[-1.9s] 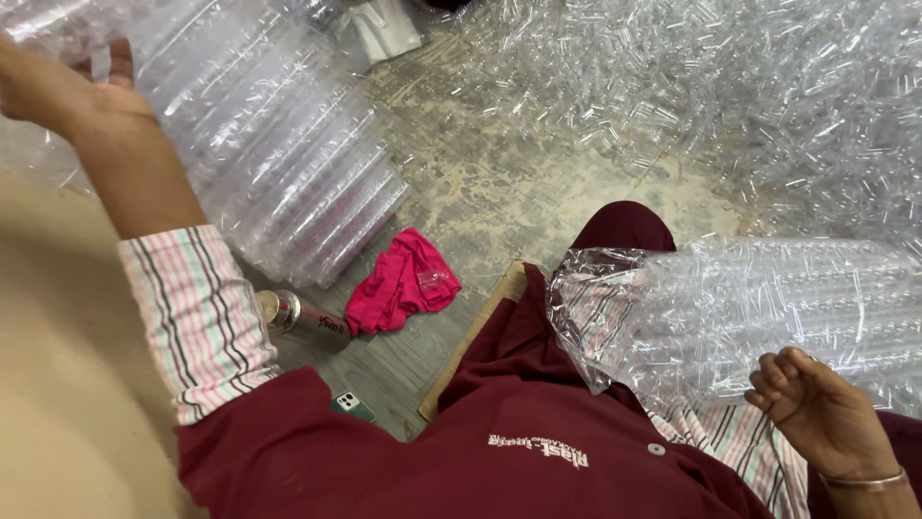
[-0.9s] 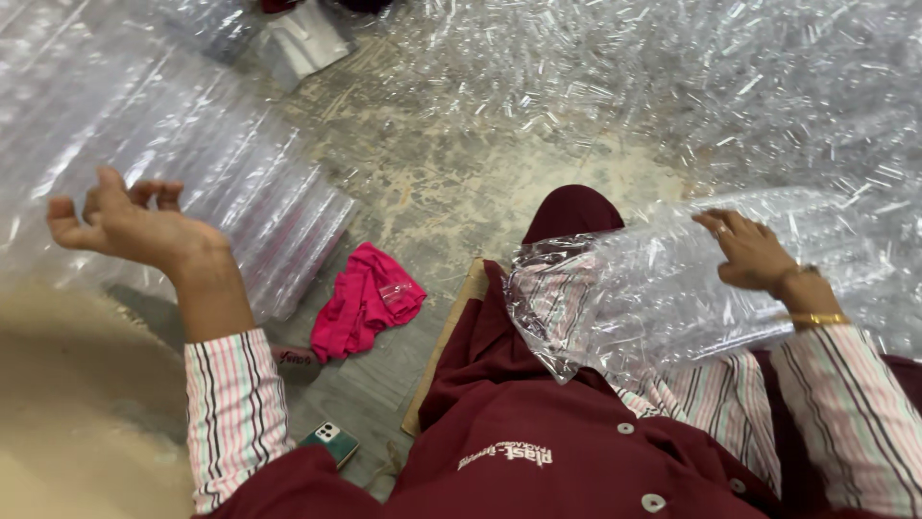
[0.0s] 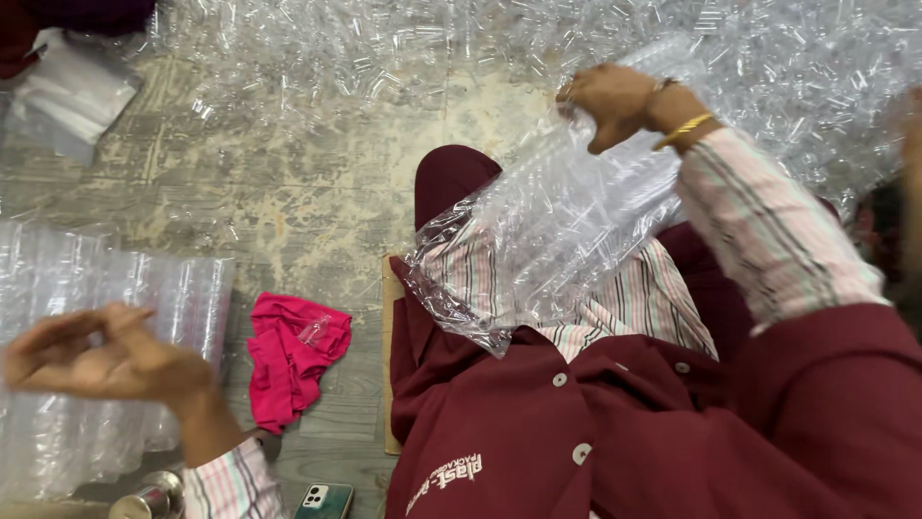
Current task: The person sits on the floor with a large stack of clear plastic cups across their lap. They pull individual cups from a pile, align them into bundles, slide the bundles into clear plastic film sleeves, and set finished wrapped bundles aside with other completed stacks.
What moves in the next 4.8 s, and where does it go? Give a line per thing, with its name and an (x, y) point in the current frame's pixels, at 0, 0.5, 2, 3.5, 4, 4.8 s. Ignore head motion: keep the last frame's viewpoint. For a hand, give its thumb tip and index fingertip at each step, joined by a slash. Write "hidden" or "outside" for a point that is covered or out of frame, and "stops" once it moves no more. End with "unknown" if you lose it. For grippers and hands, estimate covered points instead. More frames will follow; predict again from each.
clear cup bundle in plastic sleeve: (565, 216) (547, 229) (522, 272) hidden hidden hidden
left hand: (128, 314)/(59, 333) (470, 234)/(439, 187) (414, 342)/(404, 256) outside outside outside
right hand: (596, 147)/(572, 113) (561, 218)/(619, 137) (604, 234)/(595, 242) (605, 218)/(618, 239) (605, 215)/(619, 234) (562, 182)/(521, 149)

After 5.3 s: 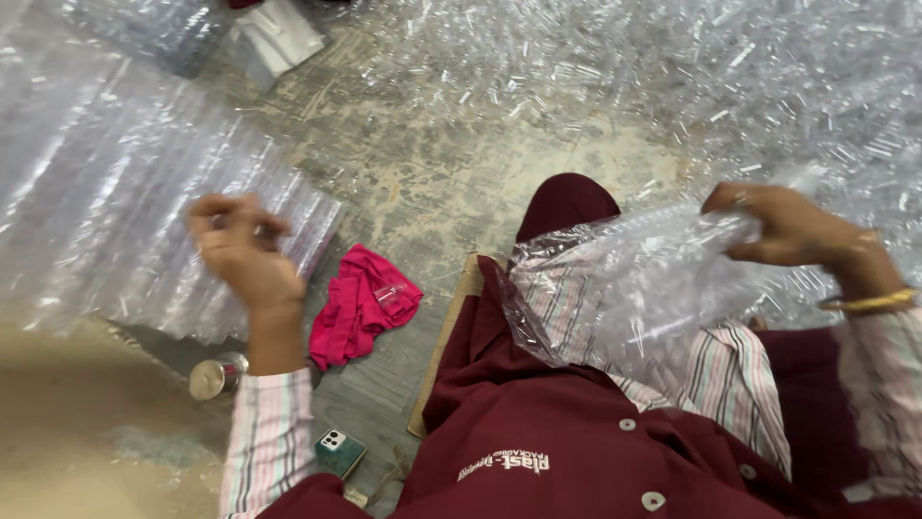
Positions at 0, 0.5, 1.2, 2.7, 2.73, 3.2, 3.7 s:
clear cup bundle in plastic sleeve: (655, 281) (617, 283) (691, 394) (615, 389) (618, 387) (624, 302) hidden
left hand: (252, 197)/(237, 198) (523, 290)/(518, 255) (474, 394)/(467, 377) (501, 440)/(532, 348) (513, 439)/(540, 351) (547, 319)/(510, 260) outside
right hand: (723, 253)/(704, 217) (661, 306)/(685, 262) (814, 423)/(814, 418) (682, 362)/(668, 385) (684, 358)/(666, 379) (702, 316)/(704, 341) (695, 308)/(700, 335)

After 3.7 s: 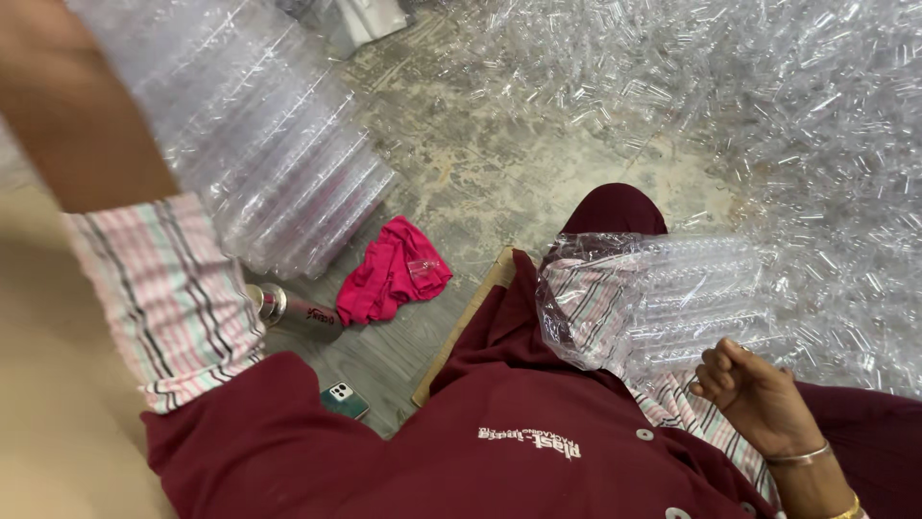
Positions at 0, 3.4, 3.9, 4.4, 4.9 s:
clear cup bundle in plastic sleeve: hidden (18, 64) outside outside outside

